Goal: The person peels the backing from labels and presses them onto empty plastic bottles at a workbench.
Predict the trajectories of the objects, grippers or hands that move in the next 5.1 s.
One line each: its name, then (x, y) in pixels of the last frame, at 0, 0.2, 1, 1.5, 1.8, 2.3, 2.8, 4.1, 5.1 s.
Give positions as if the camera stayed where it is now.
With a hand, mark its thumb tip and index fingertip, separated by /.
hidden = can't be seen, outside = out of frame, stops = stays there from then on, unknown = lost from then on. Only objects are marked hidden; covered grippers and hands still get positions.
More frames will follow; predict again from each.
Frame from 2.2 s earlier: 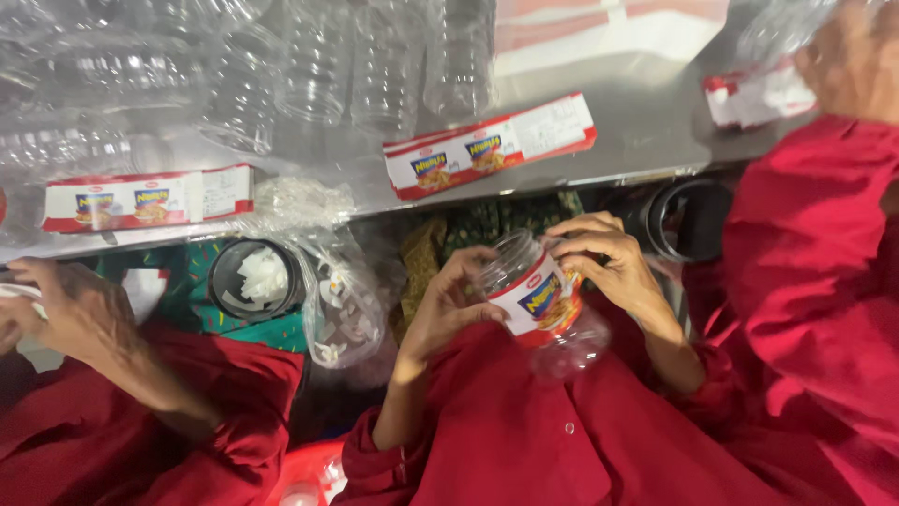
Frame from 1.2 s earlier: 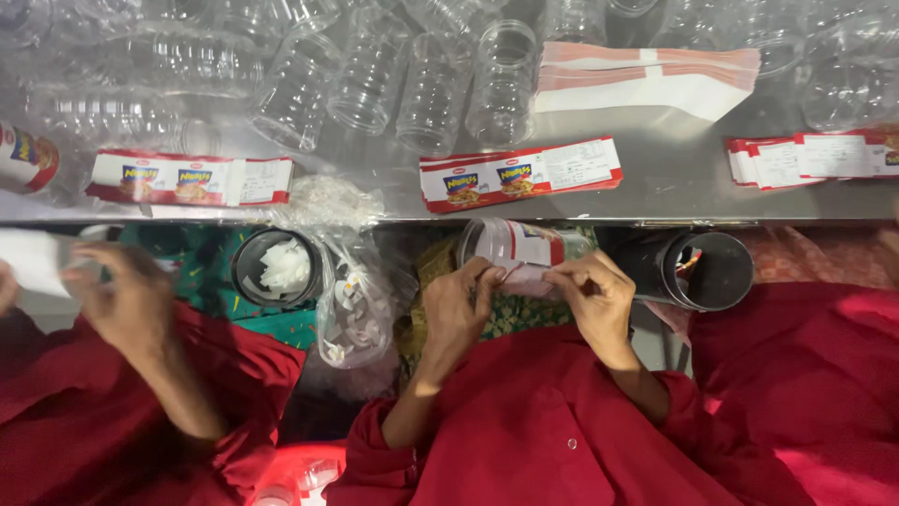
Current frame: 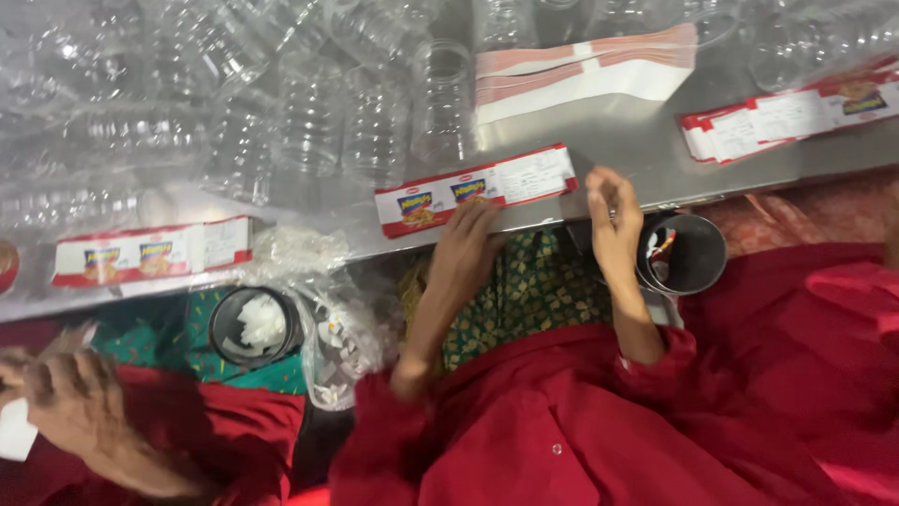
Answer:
red and white Nibbles label: (476, 190) (483, 186) (502, 230) (481, 293) (469, 285) (487, 291) (482, 310) (484, 294) (536, 276)
left hand: (497, 247)/(489, 213) (554, 200)/(544, 142) (467, 267)/(476, 260) (494, 300)/(482, 284) (511, 308)/(501, 296) (504, 311)/(498, 301) (491, 312)/(486, 307) (374, 322)/(353, 302) (519, 267)/(510, 246)
right hand: (590, 194)/(596, 172) (610, 232)/(612, 216) (563, 219)/(551, 204) (527, 293)/(523, 286) (529, 306)/(517, 295) (520, 304)/(513, 295) (509, 308)/(506, 303) (527, 298)/(523, 291) (557, 272)/(558, 262)

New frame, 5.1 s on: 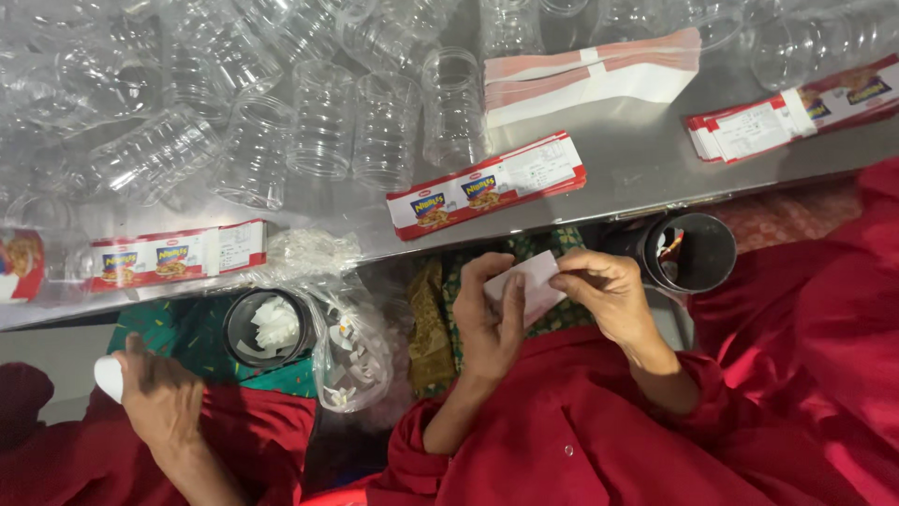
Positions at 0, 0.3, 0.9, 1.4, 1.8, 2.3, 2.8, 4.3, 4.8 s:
clear plastic bottle: (452, 110) (452, 110) (452, 110) (452, 110) (452, 110) (452, 110) (452, 110) (506, 331) (559, 297)
red and white Nibbles label: (527, 288) (533, 303) (510, 329) (569, 308) (567, 252) (643, 256) (626, 253) (528, 321) (546, 287)
left hand: (517, 278)/(507, 257) (520, 306)/(514, 285) (476, 310)/(478, 306) (369, 323)/(359, 315) (544, 277)/(543, 271) (486, 143)/(445, 111) (476, 94)/(419, 23) (494, 337)/(472, 279) (484, 313)/(488, 313)
right hand: (556, 282)/(557, 272) (535, 303)/(527, 290) (505, 313)/(497, 304) (570, 281)/(569, 291) (613, 211)/(560, 204) (671, 236)/(694, 223) (650, 261)/(656, 251) (538, 307)/(547, 288) (578, 279)/(556, 269)

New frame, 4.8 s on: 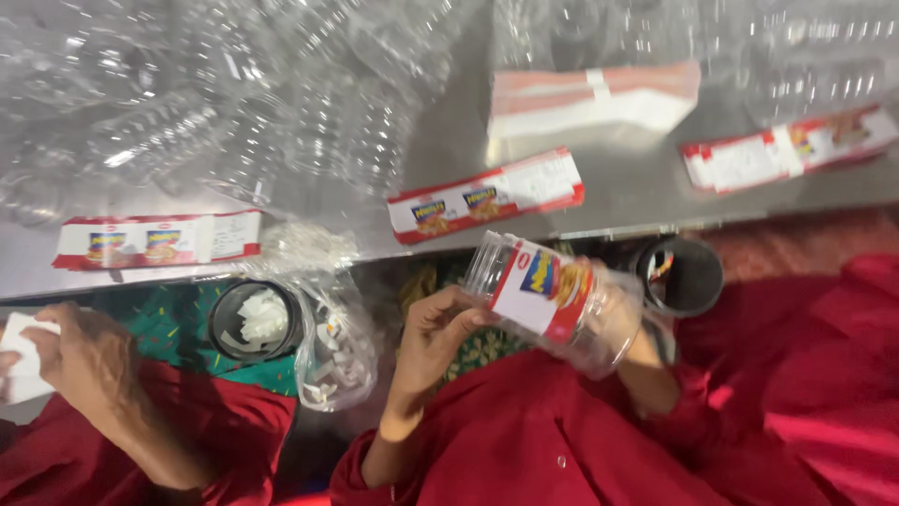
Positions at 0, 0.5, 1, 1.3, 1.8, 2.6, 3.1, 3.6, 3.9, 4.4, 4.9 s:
clear plastic bottle: (555, 302) (493, 240) (428, 294) outside hidden hidden hidden hidden hidden hidden hidden
red and white Nibbles label: (544, 291) (493, 244) (426, 294) hidden hidden hidden hidden hidden hidden hidden hidden
red and white Nibbles label: (485, 195) (485, 195) (485, 195) (485, 195) (485, 195) (485, 195) (471, 180) (446, 146) (496, 274) (504, 287) (479, 306)
loose stack of red and white labels: (486, 198) (486, 198) (486, 198) (486, 198) (486, 198) (486, 198) (486, 198) (507, 171) (470, 177) stops
left hand: (482, 316)/(486, 316) (463, 273)/(468, 277) (429, 330)/(425, 327) (308, 448)/(298, 442) (518, 218)/(505, 171) (537, 200)/(532, 170) (554, 198)/(542, 167) (436, 176)/(438, 174) (485, 290)/(486, 276) (510, 298)/(502, 282) (475, 309)/(476, 304)
right hand: (575, 285)/(553, 273) (532, 283)/(528, 274) (500, 226)/(509, 219) (528, 187)/(532, 177) (573, 184)/(579, 159) (580, 175)/(593, 143) (582, 174)/(596, 141) (541, 193)/(540, 169) (542, 280)/(533, 273) (528, 298)/(523, 289) (520, 315)/(513, 306)

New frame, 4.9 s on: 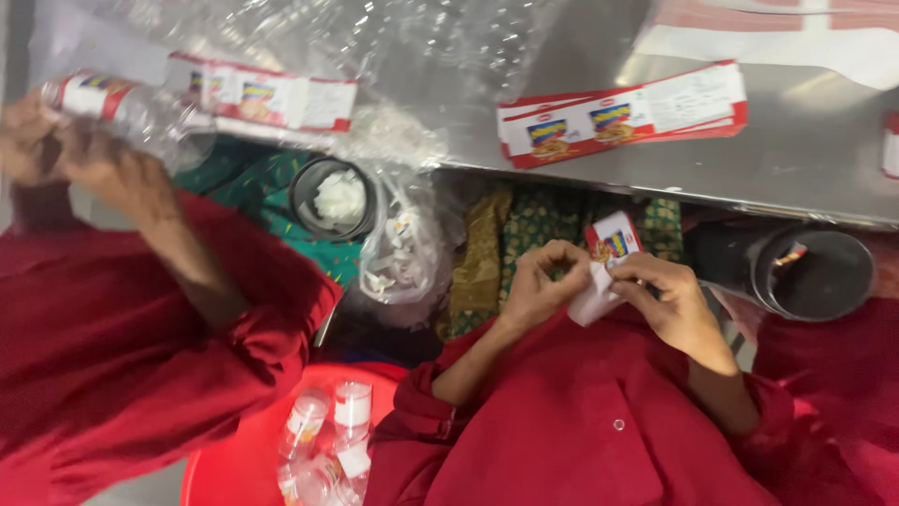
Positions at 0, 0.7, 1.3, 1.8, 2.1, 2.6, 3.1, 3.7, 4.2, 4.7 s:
clear plastic bottle: (489, 45) (489, 45) (489, 45) (489, 45) (489, 45) (489, 45) (489, 45) (547, 244) (594, 262) (596, 269)
red and white Nibbles label: (605, 263) (620, 265) (660, 245) (662, 239) (612, 267) (687, 240) (733, 182) (765, 273) (618, 273) (614, 274)
left hand: (572, 266)/(574, 261) (564, 268)/(547, 231) (614, 231)/(608, 202) (614, 257)/(617, 243) (558, 240)/(566, 240) (526, 248)/(510, 209) (597, 178)/(587, 173) (511, 204)/(510, 204) (565, 257)/(571, 201) (582, 285)/(579, 209)
right hand: (619, 288)/(615, 276) (675, 281)/(693, 212) (650, 254)/(659, 238) (643, 260)/(632, 242) (622, 257)/(615, 250) (673, 196)/(666, 221) (713, 215)/(752, 211) (780, 284)/(795, 277) (607, 289)/(602, 269) (605, 284)/(605, 267)

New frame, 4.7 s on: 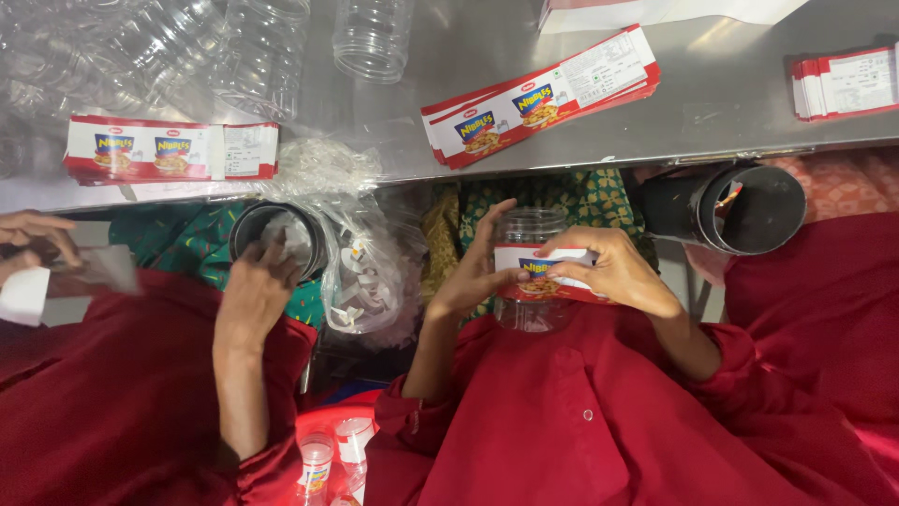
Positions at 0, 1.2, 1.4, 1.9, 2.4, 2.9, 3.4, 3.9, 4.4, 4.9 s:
clear plastic bottle: (532, 270) (527, 188) (504, 216) (334, 403) hidden hidden hidden hidden hidden hidden
red and white Nibbles label: (548, 275) (527, 187) (519, 214) hidden hidden hidden hidden hidden hidden hidden
banded bundle of red and white labels: (671, 11) (671, 11) (671, 11) (671, 11) (725, 11) (691, 3) (728, 30) (663, 21) (642, 10) (643, 53)
left hand: (531, 279)/(513, 202) (494, 210)/(498, 218) (469, 232)/(473, 237) (30, 282)/(32, 273) (127, 221)/(108, 219) (417, 231)/(412, 216) (641, 90)/(645, 29) (573, 44)/(593, 6) (558, 53)/(560, 7) (547, 78)/(543, 14)
right hand: (555, 271)/(551, 254) (553, 213)/(560, 202) (535, 185)/(555, 182) (569, 144)/(574, 141) (665, 45)/(682, 3) (651, 77)/(685, 5) (694, 82)/(712, 26) (652, 60)/(661, 11) (651, 1)/outside (637, 91)/outside

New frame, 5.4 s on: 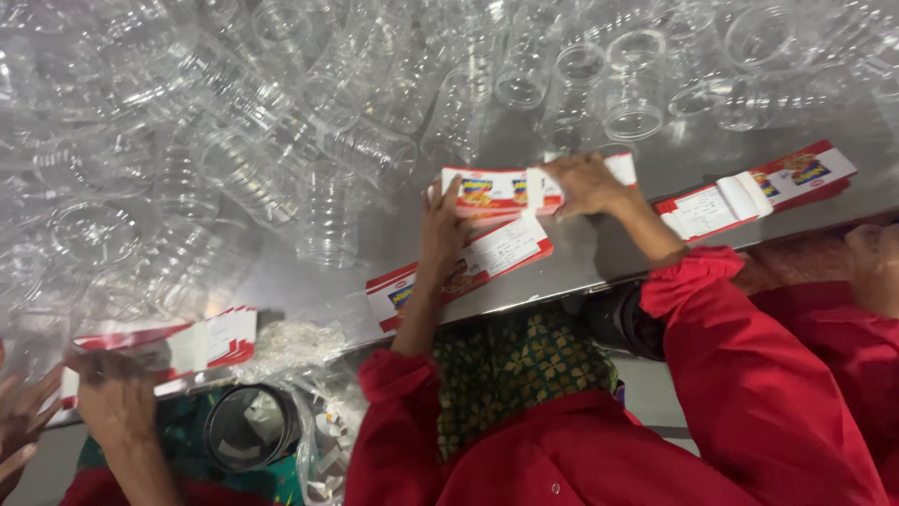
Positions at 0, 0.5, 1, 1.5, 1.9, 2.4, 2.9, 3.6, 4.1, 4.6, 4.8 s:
red and white Nibbles label: (464, 267) (464, 267) (464, 267) (470, 250) (440, 187) (608, 295) (509, 319) (558, 331) (518, 391) (511, 384) (539, 338)
loose stack of red and white labels: (464, 271) (464, 271) (464, 271) (464, 271) (483, 249) (480, 260) stops
banded bundle of red and white labels: (520, 212) (541, 193) stops
banded bundle of red and white labels: (537, 186) (563, 167) stops
left hand: (476, 222)/(457, 180) (529, 266)/(503, 217) (535, 260)/(530, 233) (500, 241)/(498, 235) (426, 217)/(428, 214) (536, 298)/(518, 271) (482, 322)/(476, 314) (505, 372)/(496, 357) (404, 379)/(407, 374) (503, 364)/(518, 360) (432, 258)/(438, 283)
right hand: (556, 223)/(539, 164) (573, 234)/(566, 192) (558, 309)/(554, 285) (519, 275)/(519, 257) (519, 252)/(524, 224) (628, 293)/(667, 284) (536, 321)/(538, 300) (519, 363)/(506, 356) (544, 350)/(535, 346) (522, 363)/(507, 330) (618, 321)/(607, 316)

